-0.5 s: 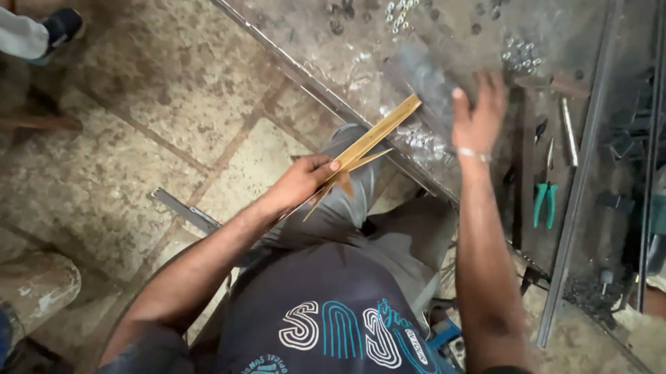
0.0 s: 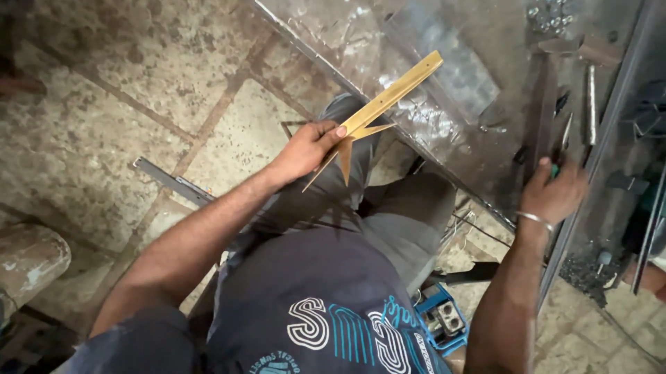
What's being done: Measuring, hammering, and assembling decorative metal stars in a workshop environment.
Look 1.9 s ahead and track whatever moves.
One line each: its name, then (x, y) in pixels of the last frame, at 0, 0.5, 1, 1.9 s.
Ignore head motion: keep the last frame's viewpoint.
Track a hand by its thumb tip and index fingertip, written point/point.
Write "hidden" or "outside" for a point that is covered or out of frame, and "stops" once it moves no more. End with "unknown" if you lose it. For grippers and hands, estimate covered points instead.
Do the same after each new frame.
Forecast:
hammer: (542, 119) (571, 140) (449, 134) (459, 141)
right hand: (542, 160)/(568, 155) (534, 184)/(536, 179) (450, 178)/(469, 151) (453, 178)/(469, 152)

